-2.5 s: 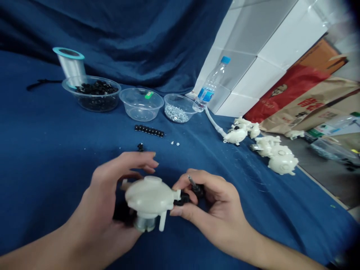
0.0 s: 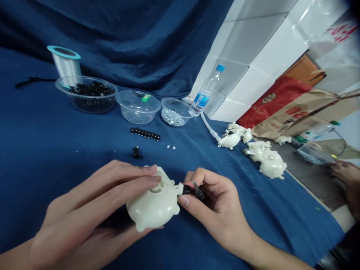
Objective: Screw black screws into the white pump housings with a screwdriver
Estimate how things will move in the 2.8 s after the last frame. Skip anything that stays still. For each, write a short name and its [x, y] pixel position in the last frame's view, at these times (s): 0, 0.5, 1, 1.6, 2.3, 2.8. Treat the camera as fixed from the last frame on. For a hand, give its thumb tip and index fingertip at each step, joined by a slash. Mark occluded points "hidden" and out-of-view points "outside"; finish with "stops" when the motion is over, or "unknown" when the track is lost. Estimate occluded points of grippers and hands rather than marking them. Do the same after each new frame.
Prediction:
white pump housing with motor: [154, 202] [153, 197] [151, 191] [152, 193] [152, 191] [137, 163]
black-handled screwdriver: [199, 193] [198, 191] [200, 190] [199, 192] [196, 192] [194, 183]
small black plastic fitting: [186, 190] [186, 188] [184, 182] [184, 186] [182, 183] [163, 152]
left hand: [147, 207]/[160, 182] [149, 207]/[159, 179] [162, 222]/[157, 170] [158, 223]/[157, 170] [160, 223]/[155, 173] [156, 186]/[140, 153]
right hand: [176, 196]/[192, 199] [177, 195]/[180, 189] [176, 188]/[180, 180] [172, 194]/[175, 182] [175, 193]/[174, 178] [174, 182]/[173, 163]

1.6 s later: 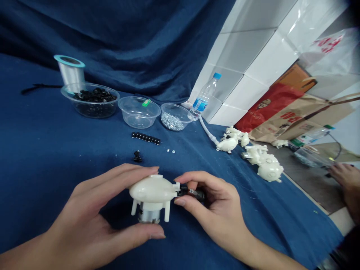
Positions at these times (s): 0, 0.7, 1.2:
white pump housing with motor: [153, 195] [153, 193] [139, 167]
black-handled screwdriver: [197, 194] [195, 194] [193, 185]
small black plastic fitting: [183, 188] [182, 186] [164, 156]
left hand: [159, 224]/[158, 173] [161, 224]/[156, 176] [157, 188]/[141, 157]
right hand: [172, 196]/[175, 184] [175, 195]/[174, 181] [174, 185]/[173, 167]

